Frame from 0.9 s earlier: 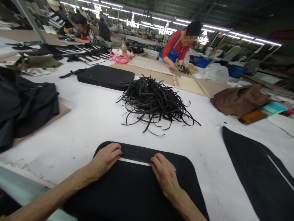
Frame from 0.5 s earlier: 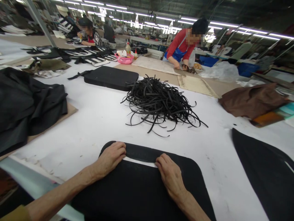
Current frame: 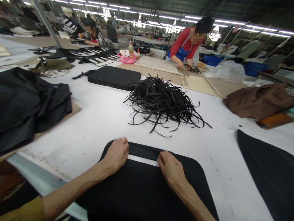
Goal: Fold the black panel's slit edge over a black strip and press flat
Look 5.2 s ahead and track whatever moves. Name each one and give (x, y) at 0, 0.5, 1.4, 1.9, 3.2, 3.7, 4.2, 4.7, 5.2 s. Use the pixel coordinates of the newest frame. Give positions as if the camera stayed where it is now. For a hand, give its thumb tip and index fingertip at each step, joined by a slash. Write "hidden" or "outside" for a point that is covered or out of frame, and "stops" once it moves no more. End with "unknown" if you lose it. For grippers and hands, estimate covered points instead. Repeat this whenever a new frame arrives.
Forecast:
black fabric panel with slit: (143, 182) (145, 184) (142, 182) (142, 187) (144, 185) (146, 186) stops
left hand: (126, 149)/(127, 154) (131, 160)/(146, 156) (112, 160)/(124, 154) (139, 176)/(149, 165) (145, 169)/(159, 163) (145, 168)/(160, 163) (150, 168)/(168, 165) stops
right hand: (161, 159)/(160, 164) (163, 160)/(161, 162) (163, 161)/(161, 164) (158, 163)/(157, 164) (171, 162)/(170, 164) (175, 165)/(175, 166) (178, 164)/(179, 166) (181, 167)/(182, 167) (185, 165)/(183, 165)

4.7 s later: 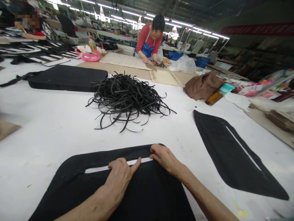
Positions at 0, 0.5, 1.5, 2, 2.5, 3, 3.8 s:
black fabric panel with slit: (120, 189) (120, 189) (118, 189) (117, 190) (113, 193) (113, 193) (121, 189)
left hand: (123, 169)/(141, 160) (123, 168)/(141, 159) (123, 170)/(141, 159) (101, 175)/(116, 163) (64, 180)/(83, 163) (83, 169)/(78, 172) (83, 166)/(87, 165)
right hand: (152, 156)/(153, 156) (156, 153)/(154, 153) (151, 155)/(150, 158) (146, 158)/(146, 160) (145, 158)/(147, 162) (144, 158)/(146, 162) (156, 155)/(158, 159)

